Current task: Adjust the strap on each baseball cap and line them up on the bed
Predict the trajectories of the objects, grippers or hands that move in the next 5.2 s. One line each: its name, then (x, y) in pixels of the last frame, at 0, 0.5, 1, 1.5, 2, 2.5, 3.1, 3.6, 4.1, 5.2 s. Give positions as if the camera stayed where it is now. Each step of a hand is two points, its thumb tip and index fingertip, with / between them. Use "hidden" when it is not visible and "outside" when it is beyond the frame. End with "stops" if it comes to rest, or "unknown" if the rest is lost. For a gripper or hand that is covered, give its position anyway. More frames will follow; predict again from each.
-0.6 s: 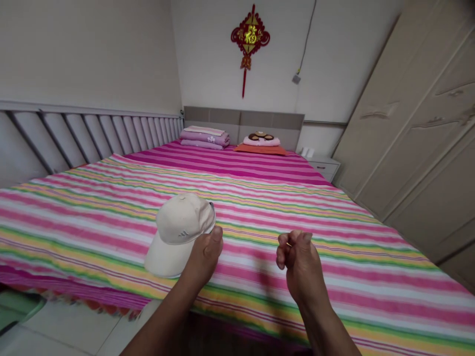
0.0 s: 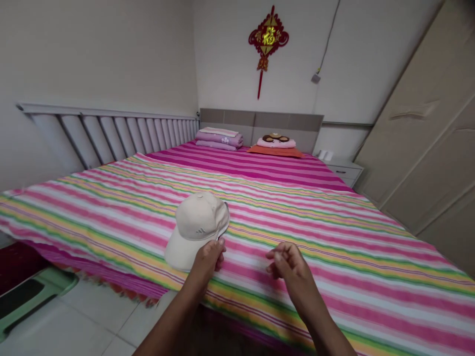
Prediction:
beige baseball cap: (197, 226) (197, 226) (196, 225) (217, 210) (257, 275) (278, 317) outside outside outside outside
left hand: (221, 238)/(222, 254) (181, 271)/(182, 275) (181, 255)/(179, 256) (207, 257)/(203, 244) (237, 317)/(242, 303) (233, 269)/(247, 266) (254, 281)/(256, 274) (266, 288)/(257, 278) (275, 289)/(274, 268) (292, 312)/(287, 285)
right hand: (278, 252)/(274, 254) (255, 289)/(252, 287) (253, 301)/(253, 310) (259, 295)/(253, 302) (302, 260)/(294, 250) (325, 302)/(313, 284) outside/(326, 315) (329, 311)/(314, 319) (361, 302)/(331, 289) (351, 315)/(341, 329)

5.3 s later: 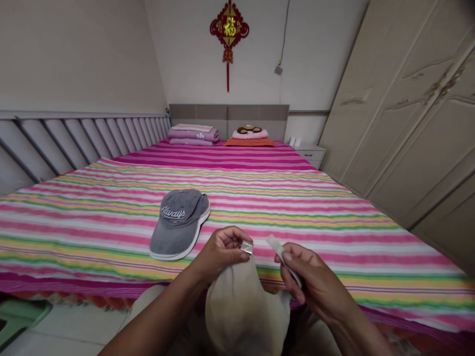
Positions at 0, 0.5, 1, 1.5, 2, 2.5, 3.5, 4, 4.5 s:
left hand: (250, 258)/(248, 242) (242, 252)/(244, 241) (245, 257)/(246, 244) (249, 261)/(248, 245) (253, 268)/(250, 249) (258, 261)/(259, 243) (255, 269)/(255, 251) (254, 267)/(252, 251) (248, 255)/(248, 239)
right hand: (282, 249)/(282, 265) (267, 254)/(272, 273) (261, 252)/(269, 269) (258, 252)/(264, 266) (255, 252)/(262, 263) (264, 249)/(268, 262) (256, 256)/(263, 269) (257, 249)/(260, 260) (255, 244)/(261, 252)

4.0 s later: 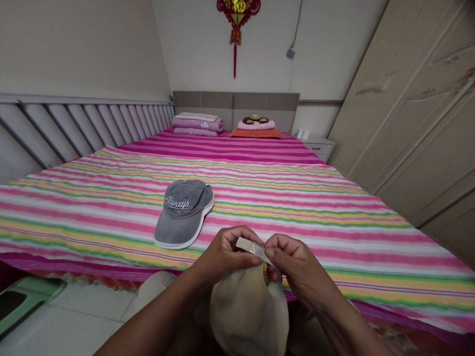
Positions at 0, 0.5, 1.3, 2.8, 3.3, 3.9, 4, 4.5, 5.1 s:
beige baseball cap: (249, 311) (253, 304) (253, 306) (259, 295) (266, 291) (258, 269) (259, 267) (259, 262) (255, 261)
left hand: (261, 263)/(259, 245) (256, 250)/(255, 234) (255, 250)/(258, 234) (253, 232)/(247, 240) (238, 217)/(233, 229) (227, 205)/(236, 211) (228, 208)/(237, 211) (211, 215)/(236, 226) (220, 218)/(232, 217)
right hand: (265, 244)/(268, 255) (264, 239)/(269, 247) (262, 238)/(268, 247) (281, 236)/(269, 249) (298, 229)/(295, 235) (306, 239)/(284, 247) (304, 247)/(283, 245) (303, 214)/(285, 215) (294, 233)/(279, 238)

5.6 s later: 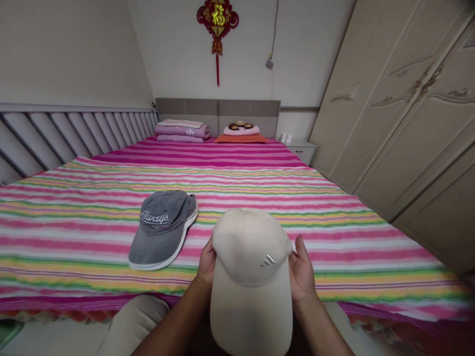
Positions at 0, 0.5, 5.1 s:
beige baseball cap: (251, 276) (276, 272) (332, 233)
gray baseball cap with white lettering: (161, 226) (161, 226) (162, 184)
left hand: (225, 235)/(239, 234) (249, 232)/(268, 232) (150, 212)/(145, 203)
right hand: (294, 234)/(275, 235) (309, 253)/(294, 248) unknown

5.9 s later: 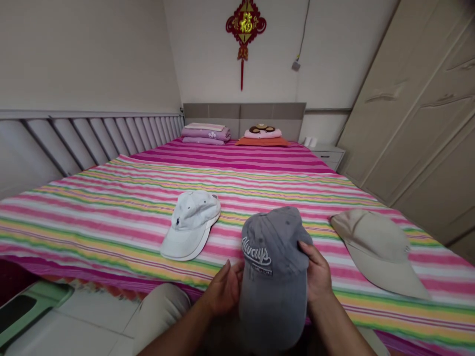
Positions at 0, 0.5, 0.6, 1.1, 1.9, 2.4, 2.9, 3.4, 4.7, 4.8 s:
gray baseball cap with white lettering: (275, 272) (278, 284) (276, 292) (275, 294) (279, 323) (281, 334) (282, 340) (280, 340) stops
left hand: (232, 258)/(250, 262) (236, 247)/(242, 247) (235, 251)/(241, 245) (236, 255)/(240, 249) (254, 256)/(259, 257) (266, 255)/(266, 260) (271, 264)/(272, 268) (269, 265)/(269, 264) (267, 268)/(266, 264) (267, 267)/(265, 265)
right hand: (295, 242)/(285, 240) (305, 256)/(298, 258) (306, 270)/(301, 267) (313, 278)/(304, 267) (333, 294)/(320, 289) (329, 282)/(313, 282) (313, 265)/(305, 271) (284, 263)/(287, 278) (276, 271)/(274, 281) (276, 272)/(273, 280)

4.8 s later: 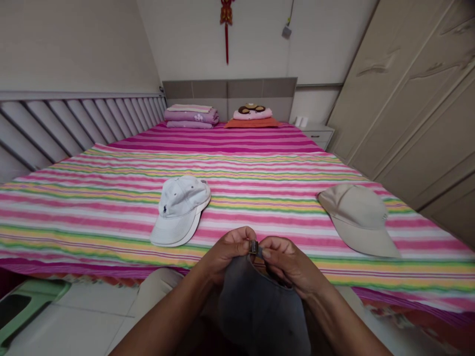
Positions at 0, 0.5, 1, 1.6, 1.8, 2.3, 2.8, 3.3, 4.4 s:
left hand: (252, 245)/(251, 243) (251, 246)/(252, 243) (257, 250)/(257, 244) (259, 255)/(261, 255) (260, 260)/(262, 259) (260, 264)/(261, 263) (263, 262)/(265, 256) (265, 267)/(273, 260) (257, 264)/(262, 261)
right hand: (262, 249)/(259, 256) (260, 244)/(262, 252) (259, 243)/(261, 250) (259, 249)/(257, 250) (262, 246)/(263, 251) (268, 238)/(267, 247) (270, 240)/(270, 247) (269, 244)/(271, 249) (262, 256)/(267, 251)

